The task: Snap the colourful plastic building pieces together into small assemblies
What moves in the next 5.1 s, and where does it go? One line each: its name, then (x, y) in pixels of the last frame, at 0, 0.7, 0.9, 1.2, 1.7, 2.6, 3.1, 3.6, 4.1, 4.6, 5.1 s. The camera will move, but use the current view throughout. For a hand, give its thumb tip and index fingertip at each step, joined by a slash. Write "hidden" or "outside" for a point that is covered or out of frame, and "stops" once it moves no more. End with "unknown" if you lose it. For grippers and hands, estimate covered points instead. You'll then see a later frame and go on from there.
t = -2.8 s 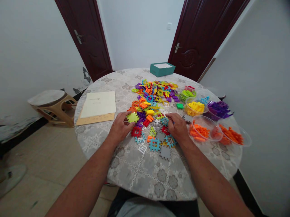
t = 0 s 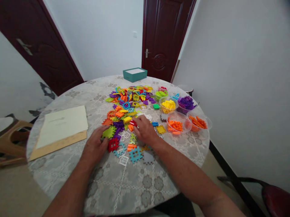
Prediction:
lime green plastic building tiles: (109, 131) (111, 134) (112, 133) (110, 134) (110, 133) (128, 122) (127, 124) (129, 128) (123, 130) (104, 121) (110, 123)
red ridged plastic piece: (134, 124) (149, 115) (149, 116) (147, 117) (136, 133) stops
left hand: (107, 138)/(109, 128) (104, 136)/(106, 129) (107, 136)/(106, 130) (111, 137)/(108, 129) (114, 136)/(111, 124) (131, 124)/(128, 119) (130, 125)/(127, 124) (131, 127)/(129, 126) (125, 126)/(126, 122) (104, 119)/(106, 115) (111, 120)/(111, 115)
right hand: (135, 127)/(131, 122) (150, 116)/(149, 113) (149, 116)/(149, 115) (148, 118)/(147, 116) (136, 134)/(133, 134) (142, 121)/(141, 121) (144, 122)/(143, 119) (143, 126)/(140, 123) (131, 137)/(123, 130) (135, 134)/(133, 133) (140, 124)/(140, 121)

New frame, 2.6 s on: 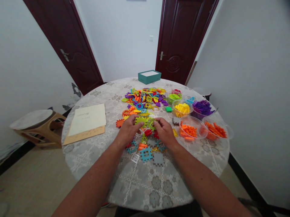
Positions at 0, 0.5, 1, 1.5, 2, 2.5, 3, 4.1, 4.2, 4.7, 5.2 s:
lime green plastic building tiles: (141, 121) (140, 123) (142, 126) (137, 128) (120, 118) (125, 120) (126, 120) (136, 123) (136, 123) (124, 118) (117, 117)
left hand: (144, 123)/(142, 118) (143, 124)/(140, 123) (144, 126)/(142, 125) (138, 124)/(139, 121) (120, 116)/(122, 113) (127, 117)/(126, 113) (123, 123)/(128, 111) (133, 125)/(138, 116) (133, 124)/(138, 116) (123, 120)/(127, 111) (117, 118)/(116, 111)
right hand: (155, 122)/(153, 121) (156, 123)/(156, 120) (155, 126)/(152, 123) (143, 136)/(137, 128) (147, 133)/(145, 132) (152, 124)/(152, 121) (153, 123)/(152, 123) (141, 128)/(138, 128) (141, 128)/(138, 128) (155, 119)/(151, 117) (145, 122)/(142, 119)

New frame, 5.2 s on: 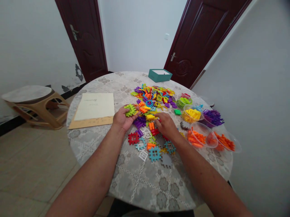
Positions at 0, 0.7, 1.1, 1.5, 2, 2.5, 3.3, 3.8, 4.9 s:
lime green plastic building tiles: (130, 110) (132, 112) (136, 113) (141, 116) (133, 111) (138, 113) (133, 111) (133, 112) (135, 113)
left hand: (131, 111)/(130, 104) (130, 108)/(132, 106) (134, 107)/(137, 107) (141, 112)/(143, 108) (132, 112)/(131, 105) (131, 105)/(138, 107) (132, 109)/(132, 105) (131, 109)/(131, 105) (133, 111)/(136, 106)
right hand: (156, 120)/(153, 117) (150, 114)/(149, 114) (161, 110)/(160, 110) (147, 121)/(145, 119) (149, 122)/(145, 116) (158, 116)/(155, 112) (149, 123)/(150, 124) (147, 126)/(150, 123) (150, 119)/(151, 120)

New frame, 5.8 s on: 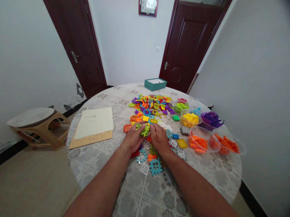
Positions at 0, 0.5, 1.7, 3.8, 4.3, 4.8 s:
lime green plastic building tiles: (144, 128) (139, 129) (149, 123) hidden (181, 103) (182, 105)
left hand: (147, 125)/(145, 122) (140, 121)/(141, 124) (147, 125)/(147, 123) (124, 121)/(124, 121) stops
right hand: (152, 125)/(151, 132) (144, 131)/(144, 132) (147, 127)/(149, 122) unknown

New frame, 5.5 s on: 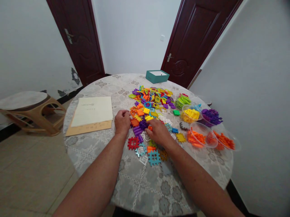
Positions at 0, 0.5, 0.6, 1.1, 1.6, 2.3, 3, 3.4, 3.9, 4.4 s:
purple plastic building pieces: (143, 124) (145, 125) (146, 122) (151, 116) (145, 116) (147, 121) (135, 115) (139, 119) (142, 119) (134, 115)
orange ridged plastic piece: (150, 128) hidden hidden hidden hidden hidden hidden (155, 123) (151, 123) hidden
left hand: (128, 114)/(129, 112) (131, 114)/(132, 113) (133, 114)/(134, 113) (148, 119)/(145, 116) (146, 118)/(144, 114) (147, 119)/(147, 117) (133, 115)/(133, 110) (138, 113)/(140, 113) (141, 117)/(141, 113) (133, 114)/(134, 111)
right hand: (147, 129)/(147, 124) (149, 126)/(148, 125) (150, 125)/(149, 125) (152, 120)/(150, 120) (161, 115)/(161, 114) (152, 121)/(149, 115) (143, 128)/(142, 123) (150, 124)/(151, 113) (147, 126)/(144, 120) (138, 133)/(137, 132)

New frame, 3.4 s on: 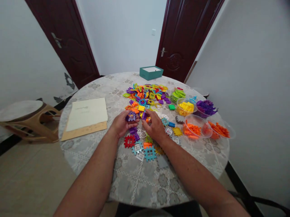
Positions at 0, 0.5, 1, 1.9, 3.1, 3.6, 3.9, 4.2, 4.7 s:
purple plastic building pieces: (132, 117) (134, 116) (127, 114) (128, 114) (130, 116) (140, 116) (141, 116) (143, 116) (156, 110)
left hand: (131, 111)/(133, 112) (134, 115)/(135, 111) (127, 113)/(127, 110) (127, 113)/(129, 110) (130, 111)/(133, 112) (142, 117)/(143, 114) (144, 118)/(144, 113) (144, 116)/(144, 110) (139, 113)/(140, 108)
right hand: (144, 121)/(144, 110) (141, 123)/(137, 118) (133, 132)/(132, 130) (137, 130)/(137, 128) (143, 124)/(143, 121) (143, 121)/(144, 114) (143, 118)/(143, 114) (141, 118)/(142, 113) (153, 113)/(152, 108)

